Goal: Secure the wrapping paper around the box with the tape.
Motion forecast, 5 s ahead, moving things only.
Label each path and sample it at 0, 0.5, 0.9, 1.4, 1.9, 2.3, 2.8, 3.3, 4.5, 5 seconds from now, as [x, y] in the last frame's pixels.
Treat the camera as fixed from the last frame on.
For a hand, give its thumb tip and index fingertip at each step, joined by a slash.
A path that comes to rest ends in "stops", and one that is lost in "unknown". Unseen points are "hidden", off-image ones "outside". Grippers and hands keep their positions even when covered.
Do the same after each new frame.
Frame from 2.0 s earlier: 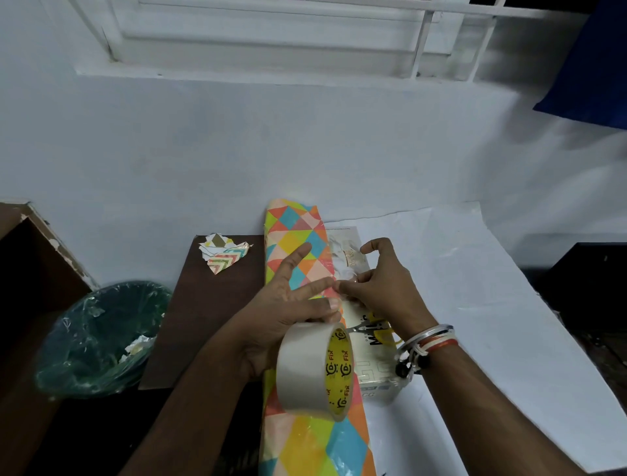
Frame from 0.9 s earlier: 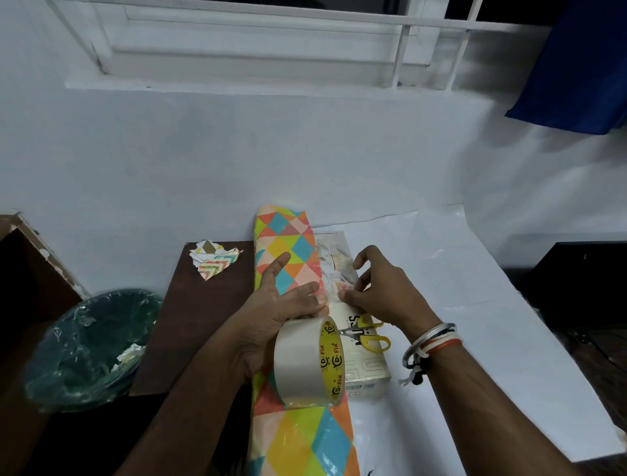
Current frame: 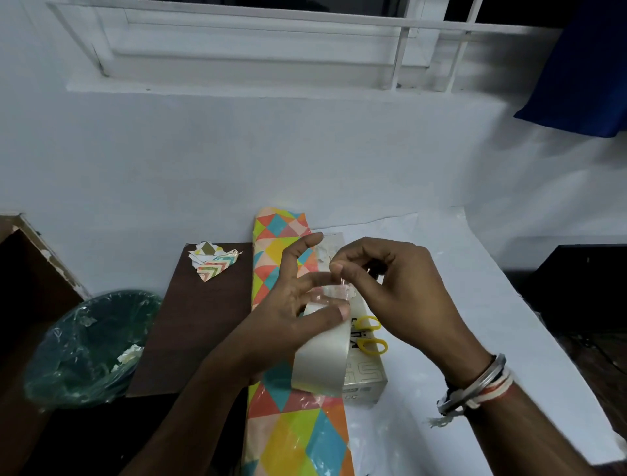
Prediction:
roll of clear tape: [321, 351] [322, 361] [312, 365] [306, 362] [303, 363] [303, 366] [292, 370] [294, 385] [287, 370] [291, 375]
small yellow-handled scissors: [365, 335] [365, 335] [365, 335] [363, 339] [364, 342] [369, 343] [380, 354] [374, 353] [364, 296] [340, 300]
left hand: [347, 313]/[326, 238] [347, 320]/[312, 238] [330, 310]/[311, 244] [325, 300]/[338, 273] [327, 308]/[336, 272] [331, 315]/[337, 270] [328, 324]/[337, 275] [333, 339]/[350, 290] [322, 320]/[323, 240] [324, 327]/[326, 239]
right hand: [337, 263]/[334, 270] [342, 266]/[344, 269] [354, 294]/[366, 269] [370, 347]/[352, 330] [368, 350]/[353, 319] [370, 353]/[361, 335] [374, 373]/[368, 362] [366, 371]/[368, 376] [363, 303]/[373, 303] [338, 243]/[341, 240]

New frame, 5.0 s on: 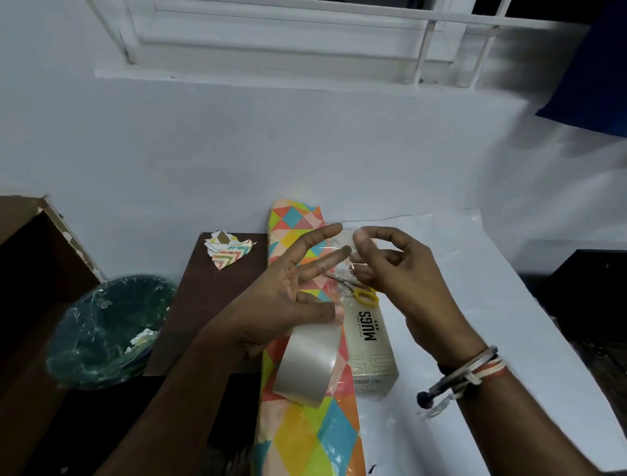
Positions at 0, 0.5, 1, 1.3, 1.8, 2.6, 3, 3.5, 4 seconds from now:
roll of clear tape: [308, 361] [301, 381] [291, 390] [292, 389] [293, 385] [308, 374] [311, 371] [330, 356] [339, 358]
left hand: [341, 316]/[346, 231] [337, 335]/[327, 231] [322, 336]/[312, 258] [321, 336]/[313, 260] [322, 333]/[315, 259] [329, 323]/[314, 252] [333, 321]/[316, 253] [349, 309]/[321, 232] [362, 312]/[343, 227]
right hand: [358, 235]/[360, 232] [378, 271]/[408, 235] [357, 352]/[382, 314] [359, 349]/[389, 313] [342, 351]/[383, 312] [362, 312]/[353, 287] [340, 304]/[322, 269] [343, 268]/[331, 259] [340, 280]/[331, 270]

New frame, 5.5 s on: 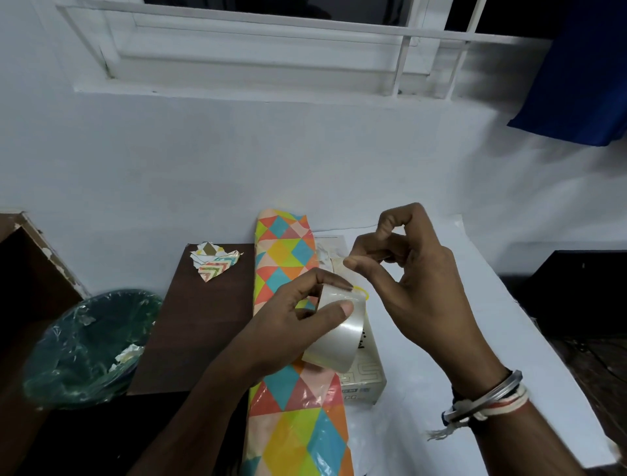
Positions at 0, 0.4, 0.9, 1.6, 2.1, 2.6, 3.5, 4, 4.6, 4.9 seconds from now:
roll of clear tape: [335, 329] [345, 334] [326, 317] [205, 322] [192, 308] [201, 308] [206, 299] [199, 299] stops
small yellow-handled scissors: [361, 292] [361, 292] [361, 292] [297, 294] [190, 306] [198, 303] stops
colourful diamond-patterned wrapping paper: [296, 373] [296, 373] [296, 373] [296, 373] [296, 373] [296, 373] [296, 373] [296, 373] [518, 445] outside
left hand: [348, 307]/[349, 290] [360, 335]/[352, 283] [343, 336]/[314, 273] [198, 348]/[207, 294] [165, 312]/[174, 293] [182, 291]/[176, 280] [198, 282]/[192, 275] [347, 365]/[330, 315] [362, 374]/[336, 316] [374, 379]/[348, 323]
right hand: [352, 256]/[383, 239] [336, 280]/[360, 245] [349, 270]/[364, 258] [304, 307]/[315, 279] [189, 307]/[206, 289] [265, 312]/[274, 301] [352, 345]/[351, 331] [502, 356]/[549, 331] [600, 328]/[607, 320] [601, 279]/[587, 277]

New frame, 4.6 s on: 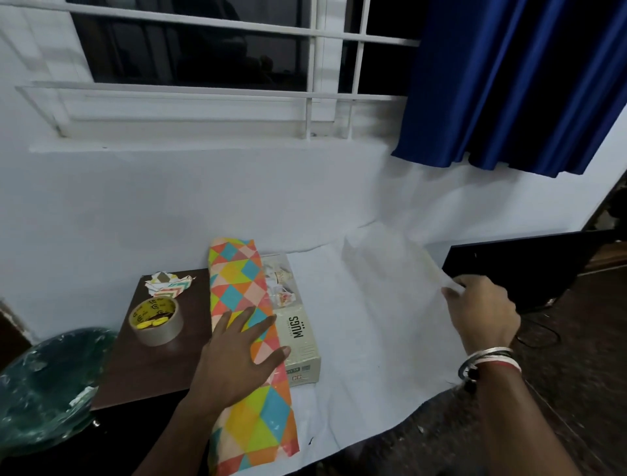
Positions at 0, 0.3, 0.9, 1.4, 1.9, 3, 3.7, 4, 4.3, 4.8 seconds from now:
colourful diamond-patterned wrapping paper: [338, 339] [314, 324] [264, 321] [252, 342] [260, 347] [293, 328] [301, 329] [308, 331] [328, 346] [323, 344]
left hand: [288, 348]/[273, 313] [298, 350]/[282, 317] [206, 294]/[229, 308] [213, 339]/[225, 339] [219, 354]/[233, 351] [241, 239]/[221, 237] [243, 240]/[241, 234] [324, 284]/[325, 269] [340, 308]/[331, 275] [339, 306]/[331, 275]
right hand: [446, 290]/[452, 284] [406, 251]/[403, 252] [227, 392]/[231, 385] [271, 338]/[291, 299] [280, 357]/[287, 323] [318, 338]/[315, 300] [317, 338]/[314, 299] [327, 342]/[327, 308] [441, 337]/[438, 307] [452, 349]/[450, 345]

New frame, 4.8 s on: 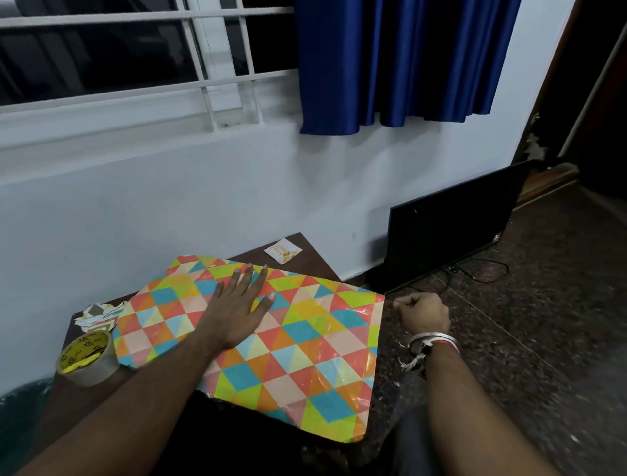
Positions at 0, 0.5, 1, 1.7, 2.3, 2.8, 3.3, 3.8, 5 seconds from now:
colourful diamond-patterned wrapping paper: [269, 334] [269, 334] [241, 330] [242, 325] [244, 318] [237, 294] [236, 300] [249, 299] [232, 303]
left hand: [272, 296]/[264, 266] [269, 295]/[264, 267] [211, 349]/[188, 365] [246, 348]/[257, 355] [254, 346]/[262, 341] [253, 318]/[257, 316] [236, 306]/[210, 286] [230, 299]/[224, 277] [171, 308]/[155, 270]
right hand: [393, 308]/[390, 305] [398, 298]/[388, 294] [244, 348]/[245, 319] [249, 346]/[246, 318] [269, 335]/[248, 306] [267, 345]/[255, 261] [275, 303]/[250, 254] [288, 297]/[269, 266] [232, 285]/[229, 277]

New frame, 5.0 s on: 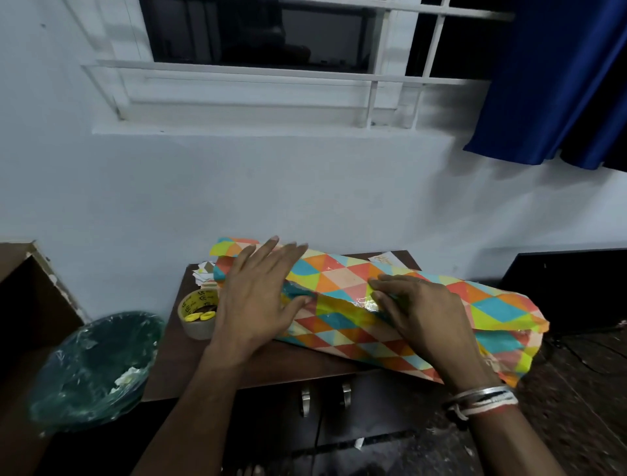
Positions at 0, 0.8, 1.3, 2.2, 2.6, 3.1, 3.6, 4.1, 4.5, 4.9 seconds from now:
colourful diamond-patterned wrapping paper: [358, 309] [344, 307] [350, 306] [353, 307] [358, 308] [351, 312] [353, 327] [352, 323] [350, 306] [353, 299]
left hand: [307, 296]/[302, 252] [237, 247]/[206, 245] [221, 243]/[201, 235] [346, 310]/[363, 287] [345, 308]/[362, 286] [345, 309]/[359, 291] [358, 300]/[358, 272] [346, 282]/[350, 268] [349, 274]/[347, 255] [352, 284]/[350, 263]
right hand: [376, 293]/[371, 283] [376, 299]/[372, 286] [376, 298]/[373, 284] [510, 317]/[531, 313] [542, 305]/[586, 308] [362, 317]/[348, 254] [379, 304]/[342, 275] [367, 297]/[352, 275] [367, 282]/[349, 253] [367, 295]/[353, 253]

